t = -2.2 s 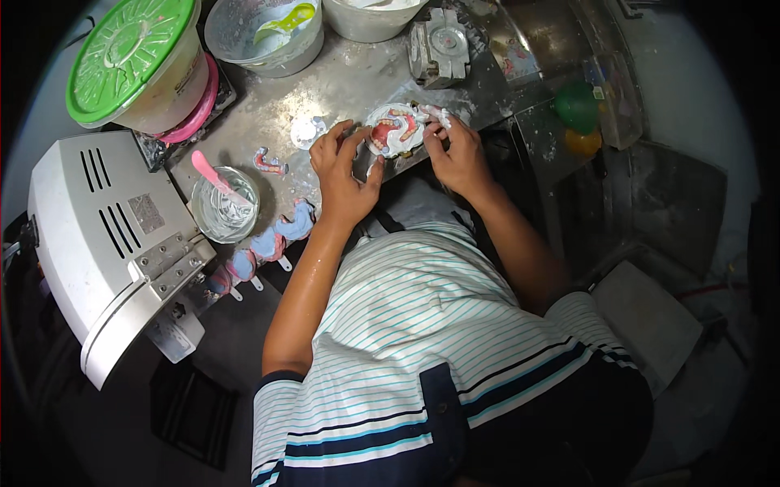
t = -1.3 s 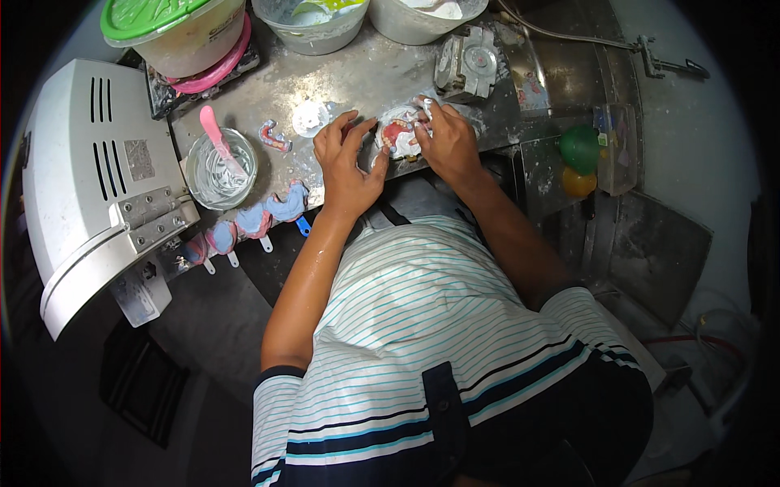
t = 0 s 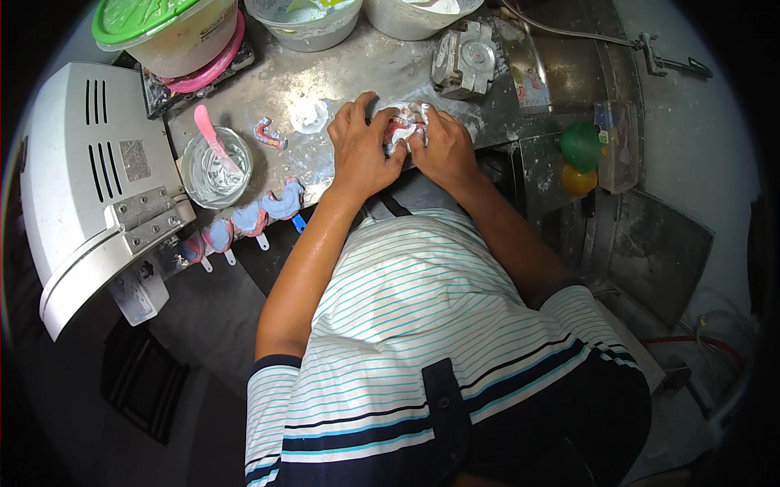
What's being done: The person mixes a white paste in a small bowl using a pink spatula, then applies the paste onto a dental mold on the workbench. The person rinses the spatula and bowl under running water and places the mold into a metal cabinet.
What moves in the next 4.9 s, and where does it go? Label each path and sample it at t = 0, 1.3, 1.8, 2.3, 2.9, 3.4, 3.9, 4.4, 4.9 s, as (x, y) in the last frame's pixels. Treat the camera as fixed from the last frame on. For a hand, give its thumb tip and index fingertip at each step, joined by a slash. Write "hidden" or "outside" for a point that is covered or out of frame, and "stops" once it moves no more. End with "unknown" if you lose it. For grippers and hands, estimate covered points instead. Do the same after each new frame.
left hand: (398, 145)/(397, 112) (367, 163)/(368, 120) (377, 161)/(383, 113) (378, 178)/(374, 132) (395, 187)/(382, 152) (358, 181)/(339, 160) (276, 193)/(267, 182) (229, 193)/(234, 199) (239, 175)/(219, 170)
right hand: (416, 134)/(419, 109) (420, 123)/(417, 93) (419, 118)/(411, 91) (421, 121)/(409, 97) (430, 131)/(413, 111) (439, 138)/(428, 126) (450, 76)/(436, 53) outside outside

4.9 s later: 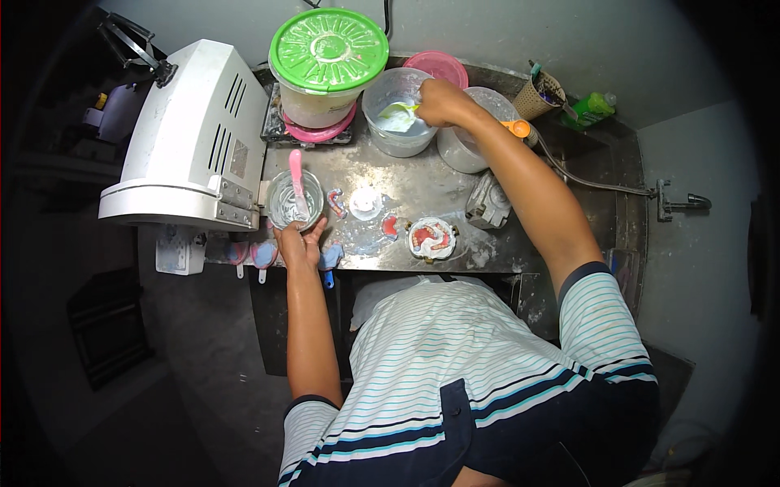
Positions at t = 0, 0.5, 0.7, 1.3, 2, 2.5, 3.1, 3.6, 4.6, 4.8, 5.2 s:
small pale green mixing bowl: (294, 201) (311, 189) (330, 191) (373, 187) (327, 216) (357, 196) (376, 188) (392, 181) (379, 184) (377, 177) (408, 184)
pink spatula: (297, 181) (320, 168) (340, 174) (392, 149) (331, 188) (369, 172) (390, 164) (407, 158) (396, 150) (390, 142) (405, 147)
lime green scoop: (400, 112) (403, 108) (427, 95) (389, 177) (415, 116) stops
orange scoop: (516, 128) (516, 128) (516, 128) (516, 128) (485, 128) (487, 129) (500, 130) (522, 128) (495, 127) (494, 140) (473, 134)
left hand: (300, 221)/(286, 208) (299, 207)/(313, 197) (307, 195)/(317, 185) (337, 198)/(347, 184) (299, 237)/(312, 212) (321, 211)/(337, 191) unknown
right hand: (427, 113)/(425, 110) (426, 106)/(438, 109) (457, 91)/(464, 101) (424, 169)/(427, 162) (472, 119)/(488, 108) (502, 135)/(503, 128) (513, 131)/(523, 129) (563, 126)/(565, 133) (517, 128)/(528, 121) (546, 134)/(554, 127) (476, 139)/(492, 128)

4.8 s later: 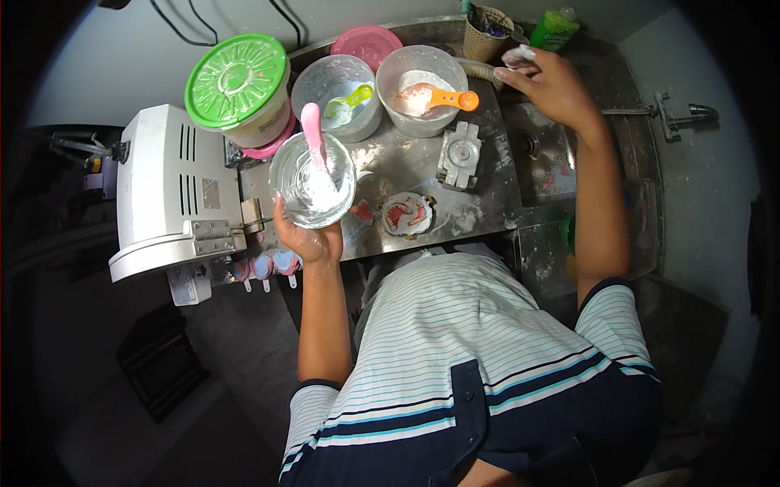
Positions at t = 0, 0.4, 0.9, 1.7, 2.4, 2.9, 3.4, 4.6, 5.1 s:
small pale green mixing bowl: (312, 180) (342, 177) (360, 160) (342, 155) (564, 165) (588, 171) (571, 157) (570, 148) (567, 137)
pink spatula: (314, 142) (329, 143) (352, 127) (330, 115) (567, 131) (595, 139) (573, 127) (583, 143) (589, 129)
orange scoop: (435, 99) (418, 97) (434, 79) (445, 82) (432, 99) stops
left hand: (280, 197)/(307, 166) (300, 190)/(319, 162) (322, 166)/(336, 158) (303, 169)/(337, 141) (543, 144)/(547, 136) (575, 147)/(582, 148) (554, 138)/(555, 133) (559, 126)/(559, 121) (557, 115)/(554, 109)
right hand: (490, 74)/(501, 63) (424, 102)/(438, 85) (464, 67)/(480, 72) (449, 77)/(465, 67) (633, 220)/(625, 235) (630, 151)/(624, 165) (620, 229)/(619, 238) (594, 148)/(593, 131) (599, 133)/(602, 131)

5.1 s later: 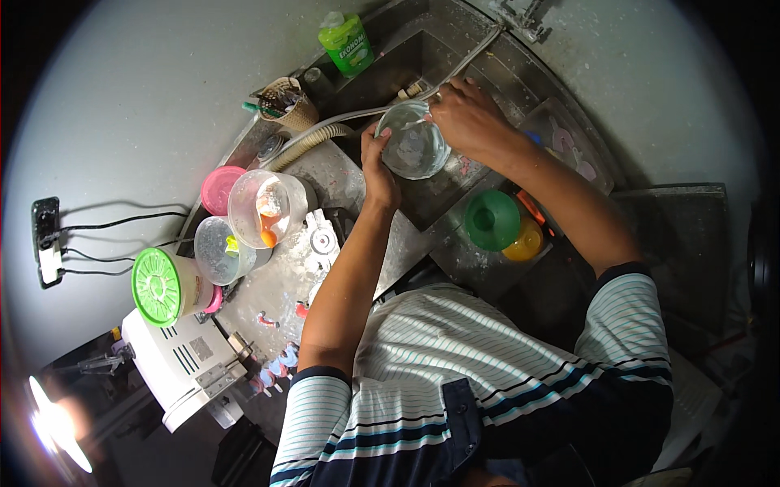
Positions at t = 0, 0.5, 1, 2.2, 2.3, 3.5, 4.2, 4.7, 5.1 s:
small pale green mixing bowl: (413, 140) (410, 139) (391, 132) (399, 137) (397, 138) (398, 143) (403, 155) (388, 127) (405, 135)
pink spatula: (422, 119) (430, 121) (417, 115) (424, 124) (422, 123) (405, 155) (405, 145) (423, 109) (408, 124)
left hand: (383, 133)/(387, 121) (383, 140)/(382, 119) (356, 146)/(367, 117) (372, 133)/(369, 113) (375, 132)/(370, 112) (380, 150)/(373, 125) (380, 155)/(376, 134) (368, 136)/(366, 111) (383, 138)/(377, 113)
right hand: (433, 115)/(439, 107) (450, 132)/(451, 135) (440, 129)/(443, 130) (427, 124)/(446, 124) (426, 125)/(445, 124) (415, 153)/(427, 151) (419, 167)/(422, 164) (427, 121)/(426, 111) (416, 123)/(428, 126)

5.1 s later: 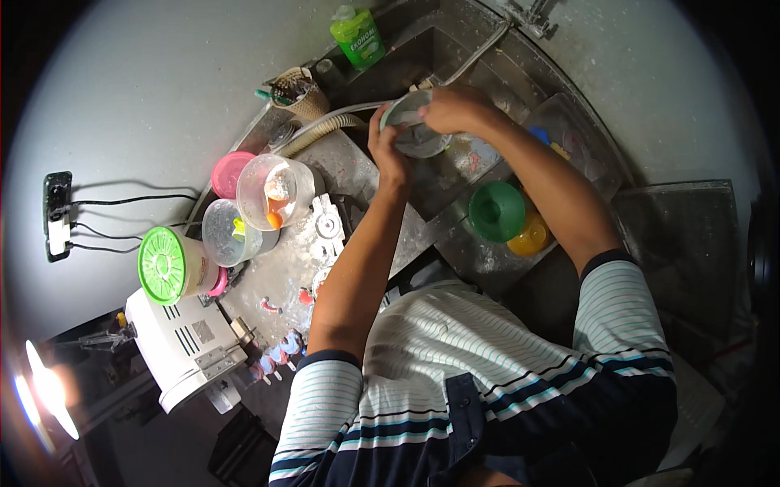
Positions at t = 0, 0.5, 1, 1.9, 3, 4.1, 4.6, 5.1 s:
small pale green mixing bowl: (416, 125) (404, 133) (380, 113) (362, 117) (231, 301) (264, 289) (246, 298) (249, 292)
pink spatula: (419, 116) (415, 117) (410, 118) (372, 99) (259, 277) (275, 289) (275, 286) (246, 287)
left hand: (394, 127)/(390, 104) (384, 132)/(380, 110) (356, 114)/(355, 92) (342, 122)/(332, 99) (219, 328)/(199, 283) (249, 305)/(240, 281) (232, 309)/(219, 284) (228, 306)/(230, 274)
right hand: (427, 115)/(439, 118) (428, 133)/(429, 132) (422, 129)/(427, 127) (385, 110)/(396, 111) (267, 283)/(296, 280) (284, 302)/(292, 288) (260, 292)/(286, 284) (259, 291)/(265, 284)

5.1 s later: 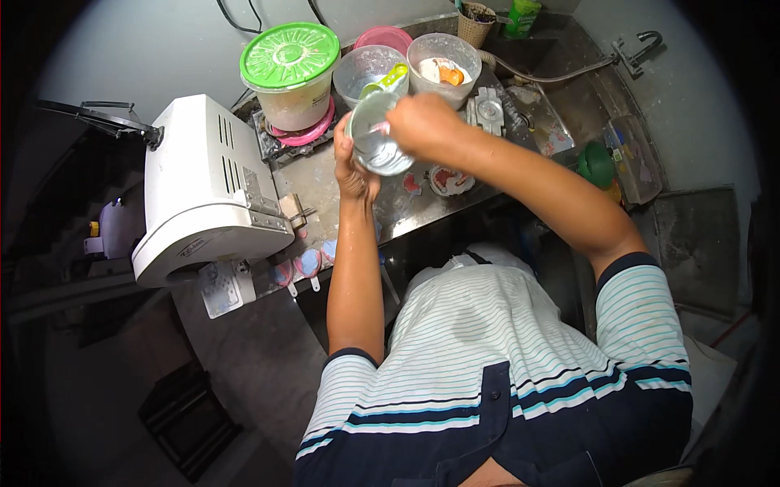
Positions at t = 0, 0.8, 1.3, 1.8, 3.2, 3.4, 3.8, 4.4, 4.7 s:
small pale green mixing bowl: (380, 134) (371, 136) (383, 163) (370, 195) (361, 207) (361, 213) stops
pink spatula: (380, 127) (385, 134) (426, 183) (467, 196) (392, 200) (389, 206) (394, 207) stops
left hand: (350, 133)/(354, 113) (354, 150)/(338, 110) (341, 177)/(350, 152) (328, 213)/(342, 183) (326, 220)/(338, 193) (327, 225)/(337, 197) (331, 227)/(343, 201) stops
right hand: (400, 134)/(407, 131) (396, 138)/(415, 139) (436, 176)/(437, 196) (472, 198)/(483, 210) (455, 207)/(457, 189) (456, 199)/(456, 187) (453, 211)/(447, 195) (455, 212)/(447, 190) (455, 213)/(455, 190)

